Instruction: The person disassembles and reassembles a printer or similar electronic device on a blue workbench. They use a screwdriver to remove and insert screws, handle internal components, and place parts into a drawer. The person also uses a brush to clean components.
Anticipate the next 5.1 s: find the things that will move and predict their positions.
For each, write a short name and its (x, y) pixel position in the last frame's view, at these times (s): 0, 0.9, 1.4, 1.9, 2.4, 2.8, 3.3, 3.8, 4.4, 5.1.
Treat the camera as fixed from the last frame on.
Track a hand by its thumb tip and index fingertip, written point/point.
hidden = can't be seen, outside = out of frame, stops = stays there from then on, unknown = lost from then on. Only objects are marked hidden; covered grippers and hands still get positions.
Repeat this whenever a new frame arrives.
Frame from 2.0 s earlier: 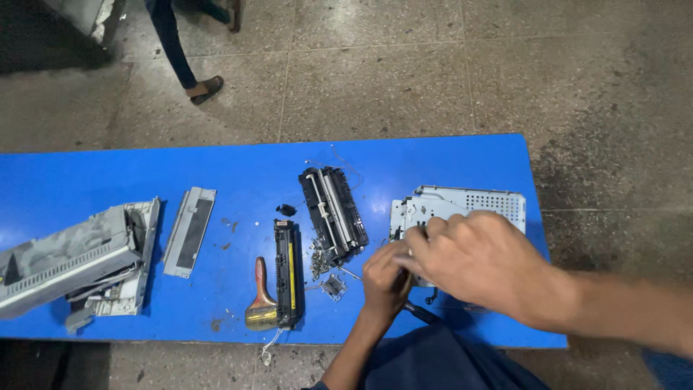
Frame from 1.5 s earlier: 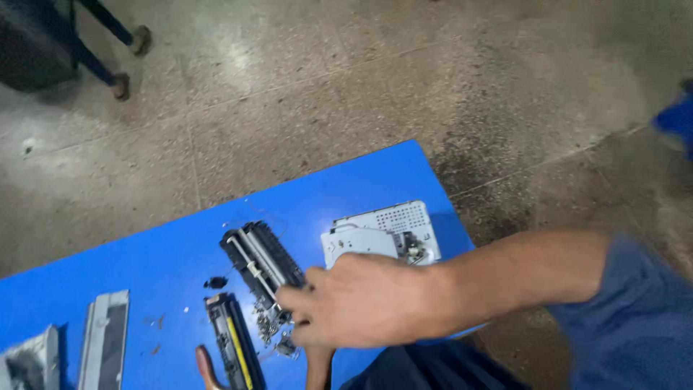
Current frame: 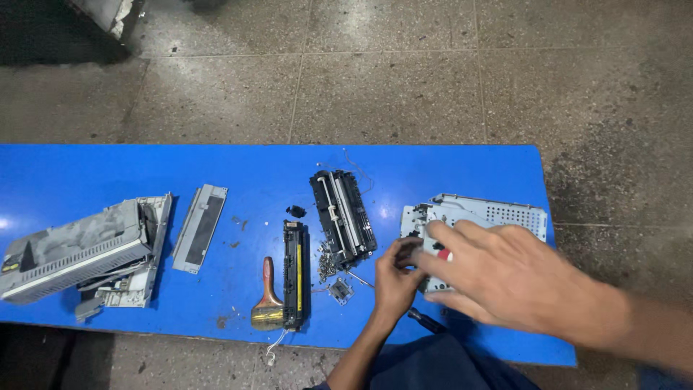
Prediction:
red and white screwdriver: (442, 256) (434, 263) (438, 256) (441, 250) (445, 243) (434, 227) (429, 239) (439, 243) (504, 264) (572, 342)
grey metal printer chassis: (474, 225) (470, 226) (468, 223) (454, 219) (453, 224) (449, 225) (451, 222) (453, 223) (469, 236) (469, 236)
left hand: (426, 266)/(419, 242) (428, 262)/(422, 239) (426, 261)/(420, 237) (425, 256)/(416, 231) (433, 251)/(422, 230) (432, 252)/(422, 231) (433, 246)/(423, 227) (428, 244)/(412, 223) (353, 277)/(347, 268) (358, 281)/(355, 278)
right hand: (440, 295)/(437, 264) (465, 295)/(444, 262) (440, 280)/(451, 262) (427, 262)/(438, 243) (440, 262)/(449, 232) (429, 254)/(445, 237) (430, 245)/(443, 227) (465, 271)/(441, 245) (510, 285)/(508, 251) (576, 349)/(604, 313)

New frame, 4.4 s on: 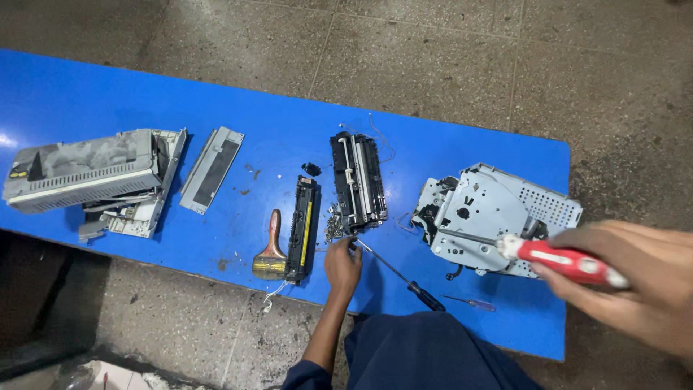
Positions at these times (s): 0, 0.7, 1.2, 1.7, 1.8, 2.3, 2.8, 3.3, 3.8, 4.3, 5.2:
red and white screwdriver: (547, 257) (590, 345) (609, 331) (606, 338) (607, 340) (575, 347) (587, 346) (585, 342) (647, 354) (654, 349) (614, 341)
grey metal printer chassis: (493, 222) (493, 222) (493, 222) (493, 222) (493, 222) (493, 222) (493, 222) (493, 222) (493, 222) (512, 223) (515, 227)
small metal screw: hidden hidden (448, 300) (452, 294) (455, 293) (441, 290) (456, 275) (459, 272) (499, 267) (505, 264) hidden
left hand: (365, 245)/(360, 236) (369, 250)/(366, 246) (446, 305)/(445, 297) (447, 295)/(450, 293) (449, 291)/(452, 291) (440, 280)/(445, 286) (450, 269)/(460, 273) (454, 268)/(465, 270) (483, 292)/(483, 287) (497, 246)/(465, 186) (518, 262)/(491, 169)
right hand: (548, 278)/(556, 244) (592, 352)/(631, 323) (627, 339)/(653, 320) (627, 348)/(650, 336) (627, 351)/(663, 343) (594, 356)/(640, 358) (602, 355)/(643, 364) (602, 352)/(644, 361) (668, 367)/outside (676, 369)/outside (619, 346)/(657, 334)

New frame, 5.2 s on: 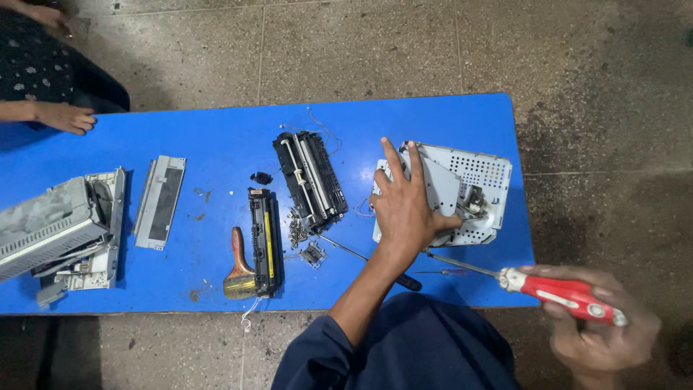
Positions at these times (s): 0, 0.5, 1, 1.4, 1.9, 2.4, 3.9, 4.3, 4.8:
red and white screwdriver: (545, 289) (514, 280) (453, 279) (447, 261) (458, 264) hidden hidden hidden (467, 273)
left hand: (457, 229)/(407, 143) (459, 228)/(408, 142) (444, 222)/(392, 145) (437, 210)/(402, 151) (426, 268)/(426, 252) (427, 272)/(425, 252) (432, 266)/(431, 251) (431, 262)/(433, 248) (439, 268)/(436, 251)
right hand: (550, 293)/(580, 273) (502, 290)/(538, 270) (461, 319)/(449, 288) (442, 296)/(452, 250) (436, 289)/(475, 253) (439, 290)/(458, 261) (453, 284)/(469, 265) (462, 288)/(466, 267) (474, 301)/(464, 277)

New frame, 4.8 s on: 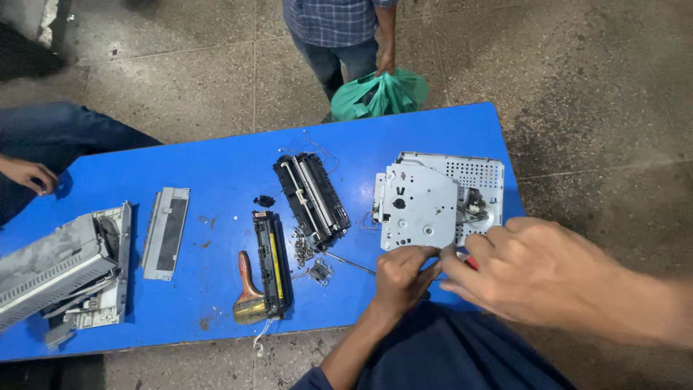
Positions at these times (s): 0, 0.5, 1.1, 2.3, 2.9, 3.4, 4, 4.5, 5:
red and white screwdriver: (468, 262) (457, 253) (457, 269) (475, 269) (490, 271) (483, 270) (533, 284) (579, 269) (575, 257)
left hand: (443, 266)/(438, 250) (435, 261)/(436, 248) (438, 265)/(442, 252) (426, 249)/(428, 224) (344, 252)/(339, 246) (326, 255)/(316, 253) (335, 266)/(332, 265) (412, 259)/(415, 249) (418, 253)/(421, 245)
right hand: (476, 287)/(465, 267) (476, 284)/(459, 254) (483, 300)/(469, 278) (489, 309)/(474, 272) (526, 301)/(489, 280) (510, 303)/(481, 276) (530, 298)/(553, 273) (611, 279)/(637, 265) (607, 265)/(632, 252)

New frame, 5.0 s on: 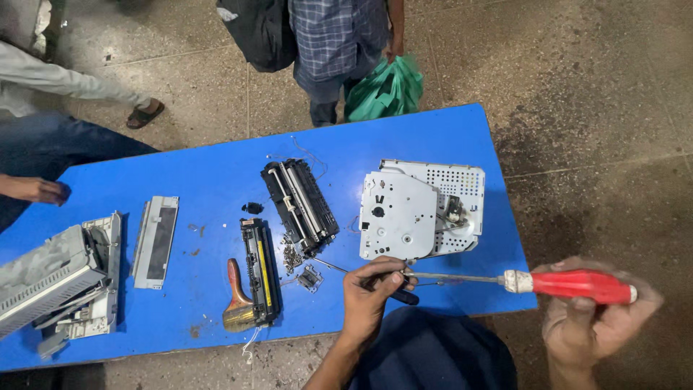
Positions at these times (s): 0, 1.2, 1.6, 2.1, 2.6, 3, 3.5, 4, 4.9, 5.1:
red and white screwdriver: (554, 284) (494, 188) (449, 177) (444, 173) (421, 164) (415, 160) (409, 156) (402, 151) (404, 170) (416, 160)
grey metal printer chassis: (421, 211) (425, 231) (423, 231) (424, 233) (425, 251) (427, 248) (426, 232) (419, 221) (417, 226) (423, 217)
left hand: (398, 276)/(401, 267) (404, 185)/(434, 173) (401, 188)/(428, 180) (405, 187)/(425, 178) (409, 207)/(413, 195) (409, 206)/(413, 196) (409, 190)/(410, 181) (409, 189)/(408, 177) (414, 188)/(413, 180) (418, 184)/(416, 178)
right hand: (585, 295)/(613, 280) (475, 207)/(515, 168) (437, 194)/(450, 149) (432, 192)/(444, 149) (420, 201)/(410, 163) (416, 196)/(427, 172) (418, 183)/(412, 160) (416, 174)/(410, 154) (412, 178)/(412, 161) (406, 156)/(419, 138)

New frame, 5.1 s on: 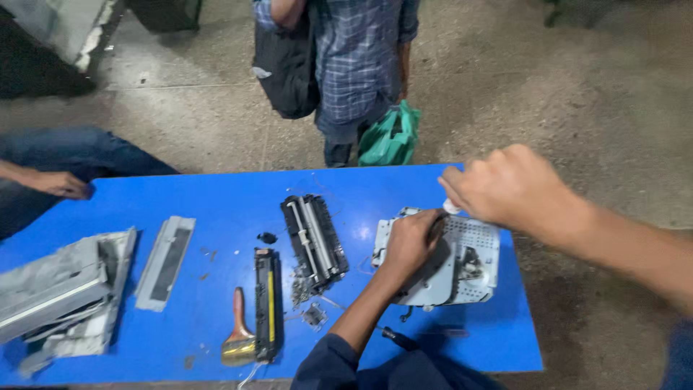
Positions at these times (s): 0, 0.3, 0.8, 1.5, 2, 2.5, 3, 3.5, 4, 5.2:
right hand: (443, 198)/(455, 183) (465, 209)/(448, 195) (475, 220)/(460, 209) (445, 209)/(458, 199) (457, 211)/(456, 205) (462, 212)/(447, 210) (462, 208)/(453, 205) (457, 205)/(454, 195) (458, 204)/(472, 193) (461, 207)/(453, 195)

